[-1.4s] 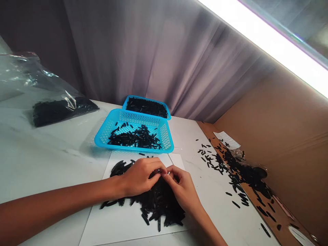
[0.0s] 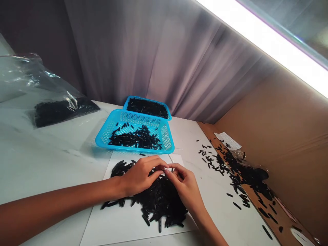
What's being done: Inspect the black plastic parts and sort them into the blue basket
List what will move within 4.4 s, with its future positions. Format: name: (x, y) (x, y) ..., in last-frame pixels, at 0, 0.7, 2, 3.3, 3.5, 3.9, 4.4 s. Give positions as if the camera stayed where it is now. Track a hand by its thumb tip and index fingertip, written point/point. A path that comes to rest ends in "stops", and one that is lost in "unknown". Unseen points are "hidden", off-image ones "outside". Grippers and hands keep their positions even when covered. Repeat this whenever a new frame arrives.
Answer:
small black plastic part: (168, 169) (164, 170) (164, 172) (172, 167) (176, 165) hidden hidden
left hand: (161, 171)/(168, 170) (162, 172)/(168, 170) (163, 171)/(164, 173) (162, 182)/(162, 176) (158, 174)/(162, 177) (162, 173)/(164, 165) (167, 186)/(170, 186)
right hand: (166, 168)/(164, 168) (165, 170)/(162, 173) (164, 170)/(164, 174) (174, 164)/(175, 170) (178, 162)/(178, 169) (169, 166)/(169, 165) (171, 167)/(160, 161)

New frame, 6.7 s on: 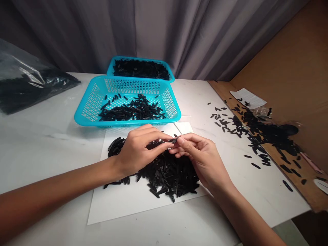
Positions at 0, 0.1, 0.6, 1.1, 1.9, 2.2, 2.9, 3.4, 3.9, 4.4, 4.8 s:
left hand: (172, 144)/(174, 140) (173, 145)/(174, 142) (168, 139)/(171, 136) (172, 140)/(174, 137) (169, 151)/(172, 146) (173, 147)/(177, 145) (171, 142)/(175, 135) (172, 139)/(177, 130) (174, 135)/(172, 132) (173, 149)/(177, 148) (172, 141)/(175, 140)
right hand: (176, 139)/(175, 142) (176, 139)/(175, 143) (177, 139)/(174, 141) (169, 153)/(165, 147) (169, 149)/(168, 151) (174, 142)/(174, 143) (176, 140)/(176, 138) (178, 141)/(177, 138) (178, 139)/(176, 142) (174, 145)/(170, 133) (179, 142)/(178, 135)

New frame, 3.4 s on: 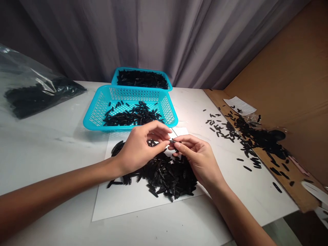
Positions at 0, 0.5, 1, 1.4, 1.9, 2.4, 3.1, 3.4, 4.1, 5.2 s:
small black plastic part: hidden hidden hidden hidden hidden hidden (170, 148) (171, 142) (171, 141) hidden
left hand: (169, 142)/(173, 134) (171, 138)/(169, 136) (170, 151)/(174, 150) (169, 144)/(172, 143) (166, 140)/(170, 140) (165, 131)/(164, 135) (171, 147)/(172, 150) (167, 142)/(170, 144) (167, 142)/(170, 142) (154, 116)/(156, 109)
right hand: (174, 143)/(174, 141) (175, 142)/(172, 145) (171, 147)/(168, 137) (175, 144)/(175, 138) (175, 144)/(176, 140) (175, 143)/(174, 138) (169, 150)/(169, 138) (173, 145)/(173, 142) (175, 143)/(175, 143) (176, 142)/(174, 137)

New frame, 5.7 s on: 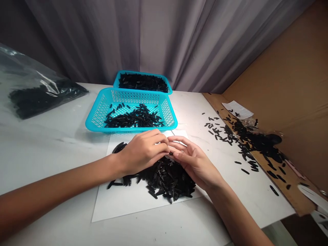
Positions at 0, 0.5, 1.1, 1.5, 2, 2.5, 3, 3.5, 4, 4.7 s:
small black plastic part: (171, 153) (168, 150) (169, 148) (169, 147) (169, 146) (170, 148) (170, 148) (170, 150) (168, 150) (170, 145)
left hand: (169, 152)/(169, 153) (169, 149)/(168, 150) (167, 150)/(166, 150) (169, 149)/(173, 148) (168, 147)/(170, 147) (167, 146)/(169, 148) (166, 147)/(168, 148) (167, 146)/(166, 148) (165, 146)/(165, 149) (169, 147)/(169, 146)
right hand: (173, 151)/(171, 139) (170, 150)/(169, 143) (171, 149)/(169, 146) (171, 149)/(171, 148) (173, 144)/(172, 152) (172, 145)/(171, 155) (171, 147)/(170, 155) (171, 149)/(170, 155) (170, 148)/(169, 154) (172, 147)/(172, 146)

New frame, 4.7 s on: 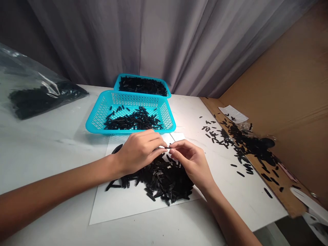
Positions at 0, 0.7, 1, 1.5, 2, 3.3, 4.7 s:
small black plastic part: hidden hidden hidden (165, 153) (166, 151) (165, 142) hidden
left hand: (167, 149)/(167, 148) (164, 159)/(163, 158) (160, 165)/(162, 159) (162, 152)/(162, 152) (161, 148)/(161, 150) (161, 142)/(160, 142) (161, 151)/(162, 156)
right hand: (171, 149)/(170, 148) (165, 160)/(164, 161) (163, 161)/(162, 162) (167, 153)/(168, 153) (166, 154)/(166, 155) (160, 163)/(158, 155) (171, 147)/(170, 152)

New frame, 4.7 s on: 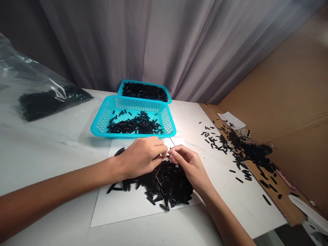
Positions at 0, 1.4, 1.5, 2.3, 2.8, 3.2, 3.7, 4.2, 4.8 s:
left hand: (162, 155)/(163, 160) (168, 155)/(165, 157) (167, 154)/(166, 157) (168, 156)/(168, 157) (165, 145)/(165, 146) (140, 126)/(138, 128) (141, 128)/(140, 130) (144, 127)/(146, 131) (147, 125)/(148, 122)
right hand: (171, 151)/(170, 156) (174, 153)/(172, 158) (171, 154)/(170, 157) (170, 157)/(174, 159) (166, 161)/(166, 159) (160, 169)/(160, 164) (163, 167)/(162, 166) (164, 164)/(164, 166) (168, 156)/(167, 159)

